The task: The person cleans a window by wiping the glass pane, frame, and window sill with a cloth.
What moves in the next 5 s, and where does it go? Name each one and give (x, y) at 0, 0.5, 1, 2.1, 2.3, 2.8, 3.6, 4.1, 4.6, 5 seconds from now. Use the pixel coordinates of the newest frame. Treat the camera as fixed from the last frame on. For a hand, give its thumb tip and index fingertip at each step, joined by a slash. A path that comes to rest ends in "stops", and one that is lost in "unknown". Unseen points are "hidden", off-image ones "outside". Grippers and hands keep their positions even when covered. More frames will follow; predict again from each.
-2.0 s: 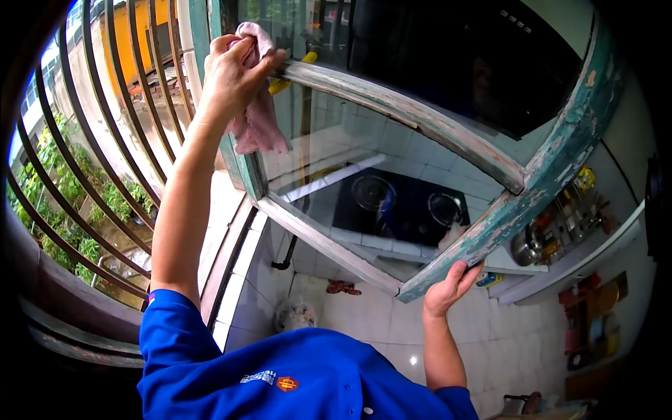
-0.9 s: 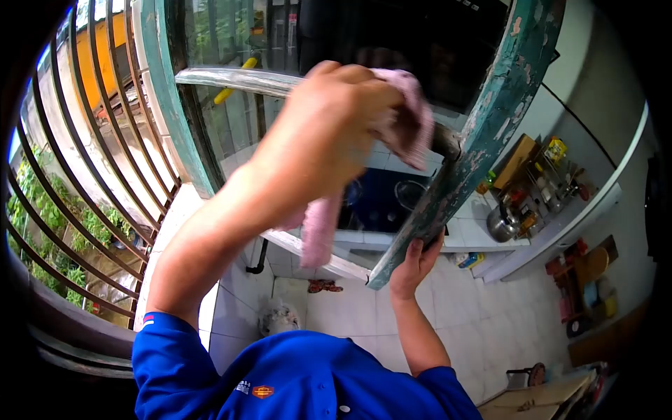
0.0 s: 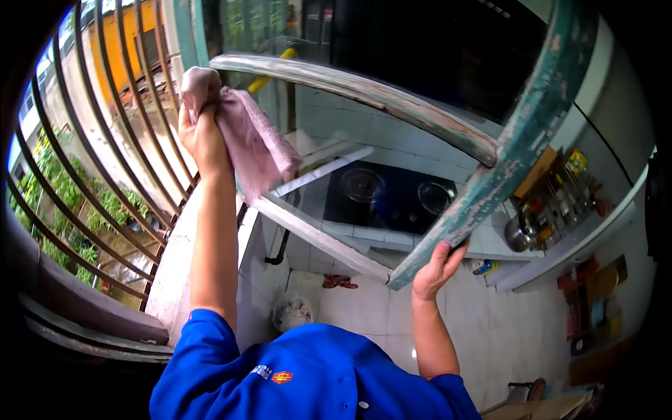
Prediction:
pink cloth: (244, 131) (257, 109) (414, 163) (440, 200) (461, 207) (435, 204) (426, 211) (419, 227) (389, 269) (341, 242)
green wooden window sash with glass panes: (368, 118) (370, 122) (365, 120) (370, 127) (370, 123) (367, 127) (360, 132) (372, 147) (380, 164) (379, 170)
left hand: (215, 104)/(208, 85) (245, 86)/(238, 79) (427, 163)/(419, 137) (434, 191)/(454, 166) (442, 199)/(466, 180) (438, 200)/(452, 176) (426, 192)/(443, 172) (405, 221)/(421, 199) (377, 270)/(392, 258) (339, 243)/(346, 230)

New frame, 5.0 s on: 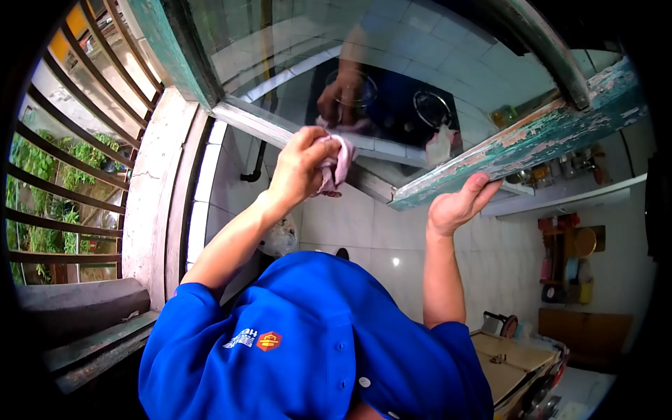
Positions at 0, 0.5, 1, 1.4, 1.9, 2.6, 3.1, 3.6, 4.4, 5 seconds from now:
pink cloth: (335, 163) (362, 187) (355, 183) (244, 120) (278, 135) (314, 164) (247, 119) (343, 175) (238, 121) (241, 121)
green wooden window sash with glass panes: (394, 71) (393, 75) (369, 67) (363, 66) (370, 75) hidden hidden outside (374, 23) (373, 20)
left hand: (331, 164)/(341, 148) (356, 188)/(369, 174) (338, 175)/(348, 162) (224, 116)/(214, 102) (265, 138)/(257, 125) (294, 169)/(293, 155) (227, 120)/(220, 108) (337, 182)/(340, 161) (223, 130)/(219, 108) (228, 127)/(223, 108)

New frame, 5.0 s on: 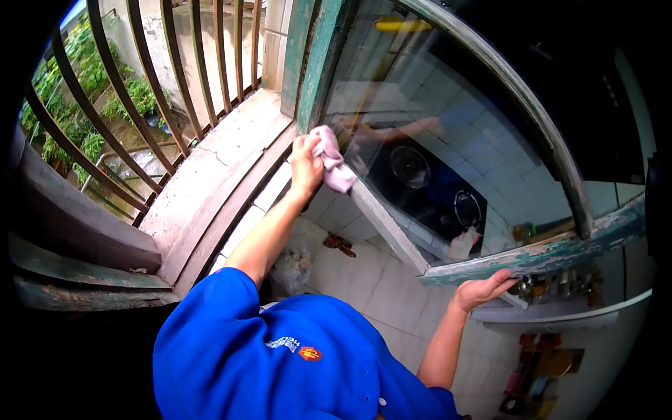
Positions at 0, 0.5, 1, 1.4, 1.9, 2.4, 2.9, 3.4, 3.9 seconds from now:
pink cloth: (332, 160) (352, 190) (398, 256) (422, 277) (412, 291) (416, 280) (391, 284) (325, 167) (381, 249)
green wooden window sash with glass panes: (472, 134) (469, 149) (463, 178) (470, 190) (466, 188) (467, 191) (455, 172) (456, 160) (453, 152)
left hand: (318, 158)/(322, 141) (332, 186)/(343, 171) (385, 246)/(398, 237) (412, 275)/(428, 267) (399, 286)/(418, 284) (406, 276)/(425, 272) (381, 283)/(397, 279) (320, 163)/(317, 157) (380, 246)/(383, 230)

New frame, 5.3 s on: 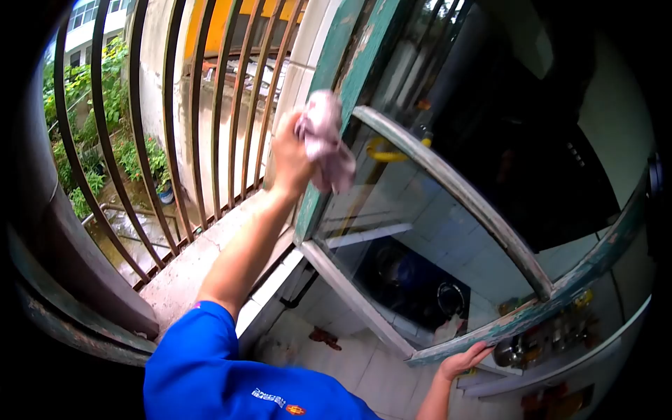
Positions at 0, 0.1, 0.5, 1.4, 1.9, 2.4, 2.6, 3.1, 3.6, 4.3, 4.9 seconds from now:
pink cloth: (327, 140) (345, 90) (373, 91) (327, 223) (332, 279) (354, 317) (342, 300) (350, 328) (306, 326) (289, 339) (279, 253)
green wooden window sash with glass panes: (457, 205) (460, 205) (466, 210) (445, 246) (440, 247) (434, 249) (431, 251) (426, 255) (420, 250) stops
left hand: (330, 142)/(312, 114) (349, 90)/(330, 62) (370, 85)/(372, 61) (320, 225)/(326, 217) (327, 277)/(327, 266) (344, 310)/(348, 300) (341, 299)/(343, 294) (346, 323)/(351, 314) (305, 331)/(308, 317) (298, 344)/(303, 332) (260, 358)/(260, 341)
right hand: (485, 344)/(496, 335) (484, 345)/(496, 335) (482, 345)/(494, 334) (487, 341)/(499, 331) (488, 341)/(500, 333) (487, 340)/(501, 330) (487, 339)/(501, 330) (487, 339)/(498, 331) (487, 335)/(499, 322) (295, 350)/(299, 319) (282, 243)/(284, 233)

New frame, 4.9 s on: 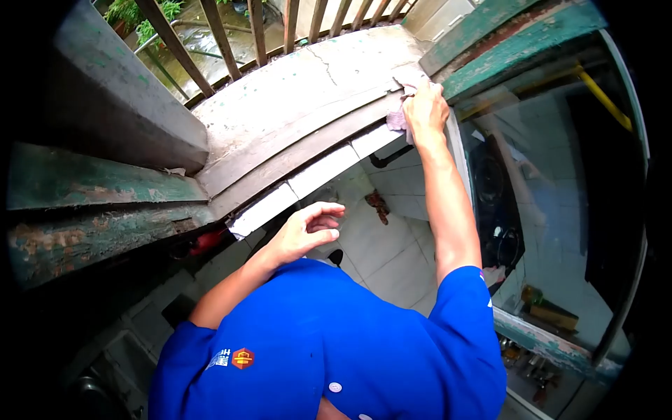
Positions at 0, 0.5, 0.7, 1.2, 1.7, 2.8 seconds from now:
pink cloth: (406, 105) (341, 151) (304, 172) (207, 206) (224, 226) (387, 137)
left hand: (336, 234)/(342, 210) (323, 241)/(330, 220) (313, 243)/(320, 222) (308, 249)/(313, 229) (314, 252)/(318, 230) (314, 255)/(324, 236)
right hand: (416, 96)/(422, 85) (346, 142)/(339, 128) (308, 148)/(302, 137) (233, 209)/(222, 203) (258, 222)/(252, 217) (389, 139)/(385, 129)

